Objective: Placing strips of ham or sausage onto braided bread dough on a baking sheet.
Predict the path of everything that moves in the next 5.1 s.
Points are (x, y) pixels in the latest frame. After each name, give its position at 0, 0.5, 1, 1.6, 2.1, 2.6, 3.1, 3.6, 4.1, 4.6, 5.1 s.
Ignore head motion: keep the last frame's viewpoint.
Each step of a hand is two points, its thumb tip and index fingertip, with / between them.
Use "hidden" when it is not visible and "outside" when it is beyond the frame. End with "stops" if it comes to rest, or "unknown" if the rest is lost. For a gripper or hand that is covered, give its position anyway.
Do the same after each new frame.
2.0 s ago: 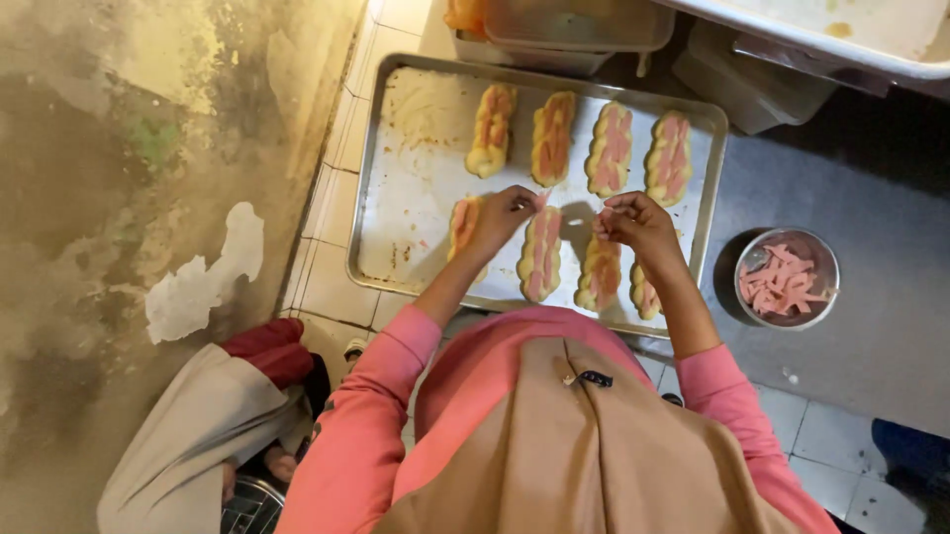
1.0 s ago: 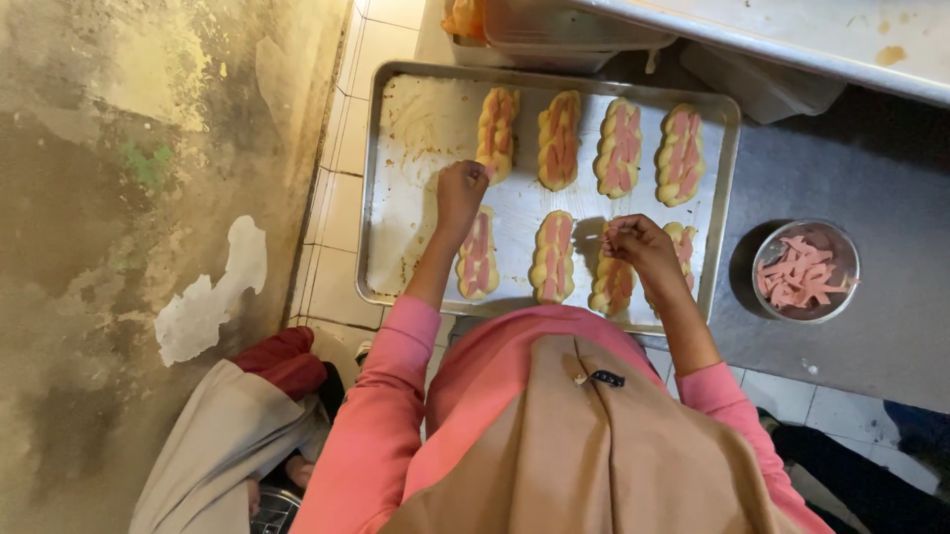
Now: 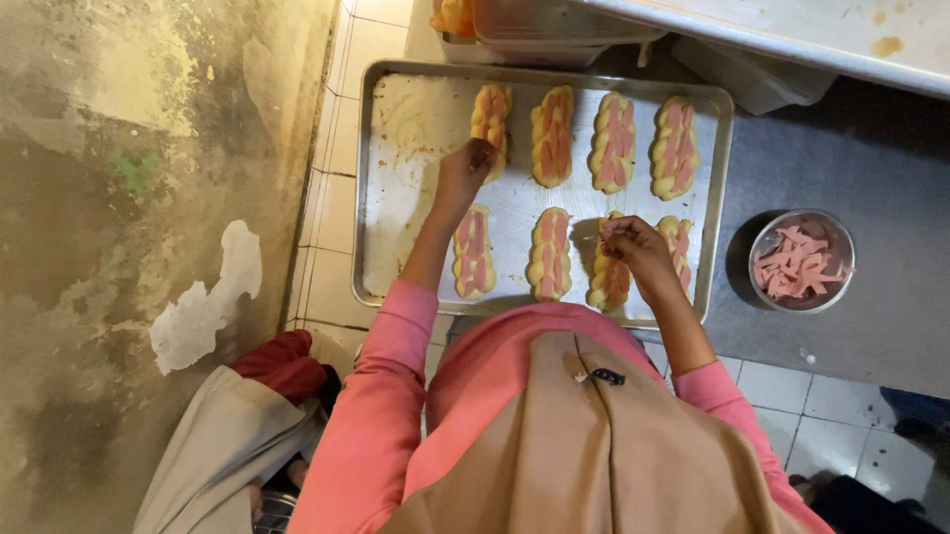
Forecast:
few pink ham pieces: (607, 231) (607, 233) (603, 229) (600, 232) (600, 233) (600, 233) (601, 233) (596, 233) (557, 228) (602, 245) (678, 324)
left hand: (490, 166)/(493, 152) (487, 161)/(486, 169) (489, 167)/(488, 179) (487, 165)/(483, 182) (484, 168)/(486, 169) (496, 163)/(491, 156) (494, 163)/(500, 152) (499, 164)/(505, 154) (553, 236)/(554, 225) (478, 169)/(478, 165) (520, 206)/(524, 195)
right hand: (609, 237)/(606, 226) (606, 238)/(604, 227) (602, 236)/(600, 226) (601, 237)/(598, 227) (599, 238)/(597, 228) (600, 239)/(598, 229) (600, 240)/(597, 230) (594, 232)/(596, 223) (562, 228)/(564, 220) (605, 246)/(601, 236) (678, 333)/(682, 322)

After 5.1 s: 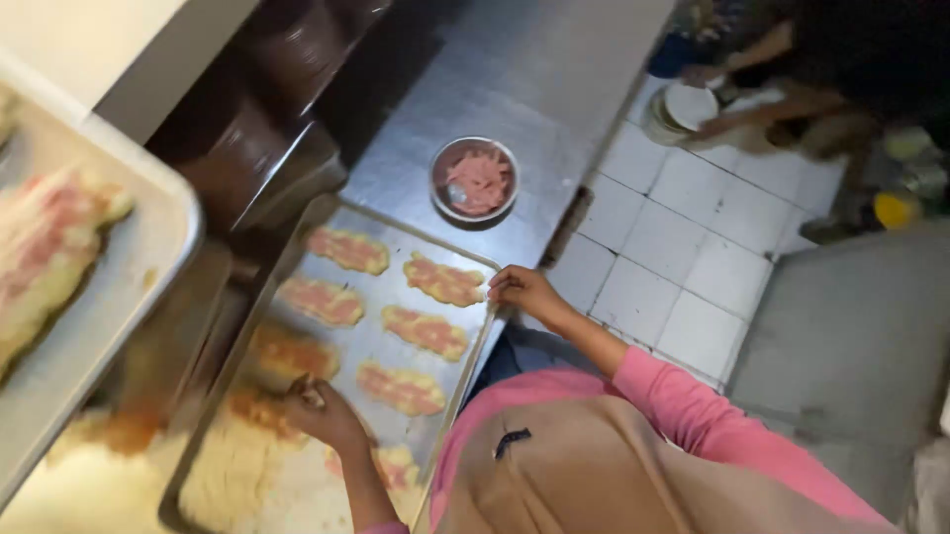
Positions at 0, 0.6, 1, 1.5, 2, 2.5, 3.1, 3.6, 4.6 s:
small steel bowl of ham strips: (475, 179) (475, 179) (475, 179) (475, 179) (475, 179) (522, 164) (512, 188) (515, 194) (513, 204)
few pink ham pieces: (491, 291) (608, 273) (746, 179) hidden hidden hidden hidden hidden hidden
left hand: (316, 384)/(309, 375) (569, 290)/(576, 281) (617, 241)/(622, 226) (590, 213)/(589, 204) (543, 265)/(540, 254) (423, 372)/(421, 360) (427, 326)/(423, 317) (435, 322)/(433, 313) (484, 284)/(484, 271)
right hand: (499, 295)/(492, 287) (606, 282)/(606, 268) (752, 178)/(766, 152) (732, 131)/(717, 117) (599, 167)/(587, 163) (536, 218)/(530, 203) (547, 177)/(546, 168) (535, 195)/(536, 183) (532, 175)/(524, 166)

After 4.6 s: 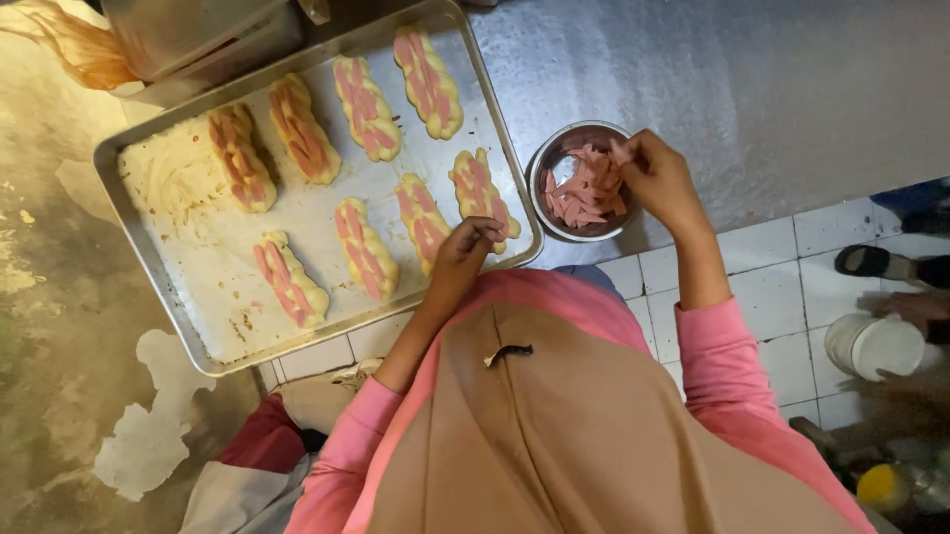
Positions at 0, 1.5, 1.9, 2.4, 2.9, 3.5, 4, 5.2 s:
small bunch of pink ham strips: (620, 153) (634, 167) (666, 190) (656, 194) (629, 179) (629, 211) (689, 323) (787, 361)
left hand: (492, 236)/(501, 225) (607, 192)/(618, 144) (603, 212)/(605, 202) (605, 209)/(595, 197) (599, 191)/(604, 187) (613, 215)/(624, 199) (679, 323)/(697, 317) (774, 348)/(775, 342)
right hand: (624, 170)/(624, 155) (632, 162)/(631, 172) (667, 175)/(659, 180) (652, 186)/(645, 185) (618, 186)/(619, 184) (630, 212)/(622, 210) (693, 331)/(688, 327) (777, 371)/(784, 358)

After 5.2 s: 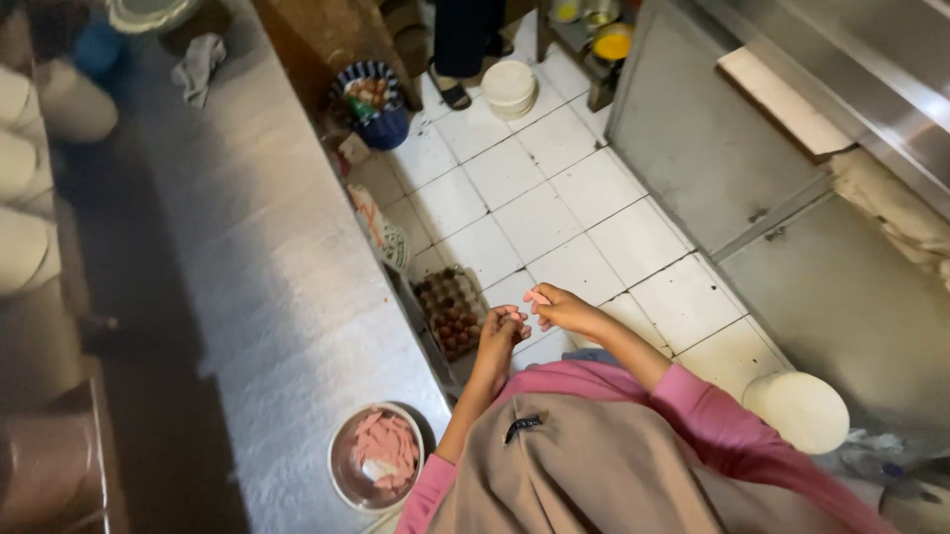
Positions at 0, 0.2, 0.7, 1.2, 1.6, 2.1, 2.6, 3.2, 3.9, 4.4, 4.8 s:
small bunch of pink ham strips: (530, 301) (516, 315) (512, 301) (513, 307) (519, 307) (515, 308) (511, 314) (498, 350) outside outside outside
left hand: (519, 317)/(515, 309) (510, 319)/(506, 315) (514, 316)/(516, 316) (515, 324)/(516, 325) (523, 324)/(521, 320) (518, 325)/(518, 321) (509, 321)/(509, 319) (500, 356)/(499, 359) (456, 526)/(456, 515) outside outside
right hand: (540, 310)/(528, 301) (528, 314)/(510, 307) (512, 303)/(507, 293) (516, 307)/(512, 303) (518, 305)/(518, 304) (514, 300)/(512, 298) (515, 297)/(510, 298) (503, 349)/(496, 347) (457, 518)/(446, 519) (366, 475)/(334, 476) (363, 466)/(347, 471)

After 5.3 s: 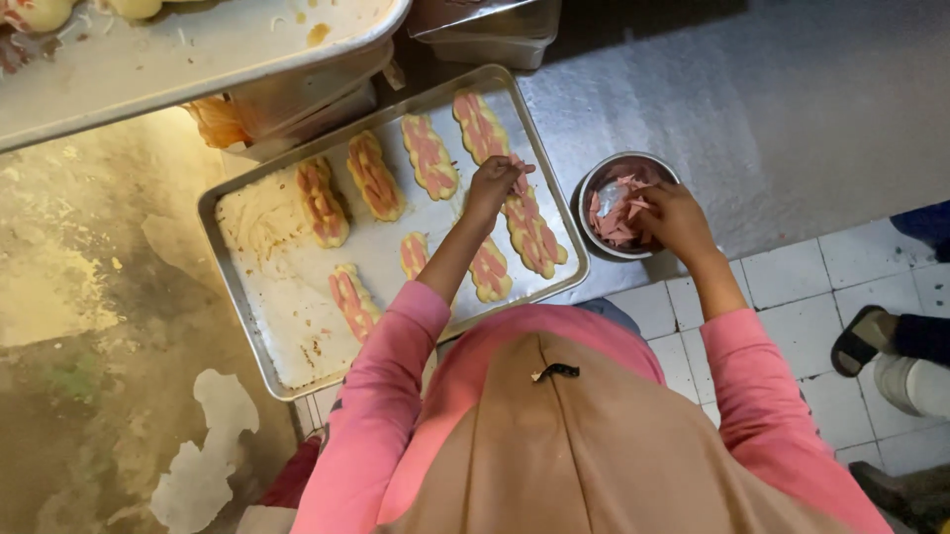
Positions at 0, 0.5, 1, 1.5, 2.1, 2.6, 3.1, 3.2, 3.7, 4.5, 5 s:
small bunch of pink ham strips: (518, 174) (515, 156) (407, 194) (280, 282) (295, 275) (298, 276) stops
handful of pink ham strips: hidden hidden (656, 202) (656, 186) (636, 197) (630, 185) (670, 193) (668, 199) (678, 209) (667, 244) (684, 264)
left hand: (520, 163)/(514, 162) (519, 156)/(513, 143) (399, 188)/(383, 184) (280, 278)/(250, 268) (289, 271)/(271, 265) (281, 241)/(250, 231) (522, 194)/(526, 178) (570, 204)/(579, 186) (623, 195)/(626, 193) (615, 234)/(594, 202) (610, 205)/(596, 189)
right hand: (639, 215)/(639, 198) (648, 215)/(653, 199) (659, 200)/(664, 193) (657, 191)/(666, 178) (635, 207)/(646, 192) (636, 186)/(642, 183) (681, 182)/(682, 178) (679, 192)/(678, 181) (688, 218)/(684, 197) (675, 249)/(670, 238) (688, 265)/(683, 256)

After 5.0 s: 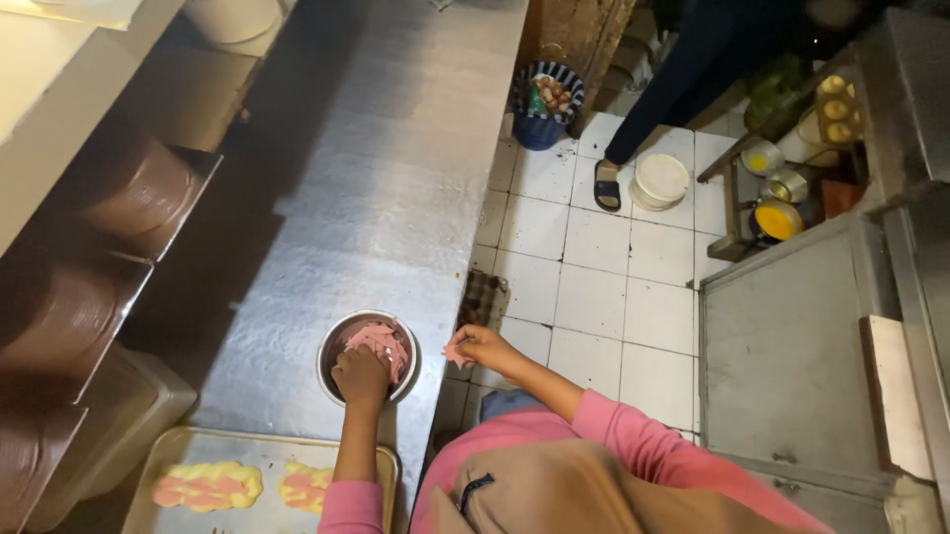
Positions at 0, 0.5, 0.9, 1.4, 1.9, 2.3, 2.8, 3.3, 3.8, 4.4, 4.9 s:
handful of pink ham strips: (456, 350) (469, 356) (451, 371) (412, 378) (392, 365) (389, 360) (386, 357) (377, 348) (361, 348) (374, 336) (372, 343)
single pink ham strip: hidden hidden hidden hidden hidden hidden hidden (342, 353) (348, 360) (356, 366) (351, 354)
left hand: (384, 355)/(364, 355) (374, 354)/(359, 356) (354, 360)/(351, 363) (371, 380)/(363, 377) (380, 384)/(369, 369) (388, 386)/(383, 369) (388, 386)/(386, 372) (350, 372)/(344, 366) (361, 374)/(349, 363) (365, 367)/(359, 362) (356, 369)/(348, 364)
right hand: (457, 349)/(450, 346) (472, 354)/(464, 351) (452, 368)/(445, 364) (417, 377)/(410, 373) (389, 363)/(393, 373) (388, 370)/(387, 365) (397, 366)/(392, 363) (385, 340)/(381, 342) (372, 346)/(371, 347) (374, 339)/(376, 338) (373, 351)/(374, 346)

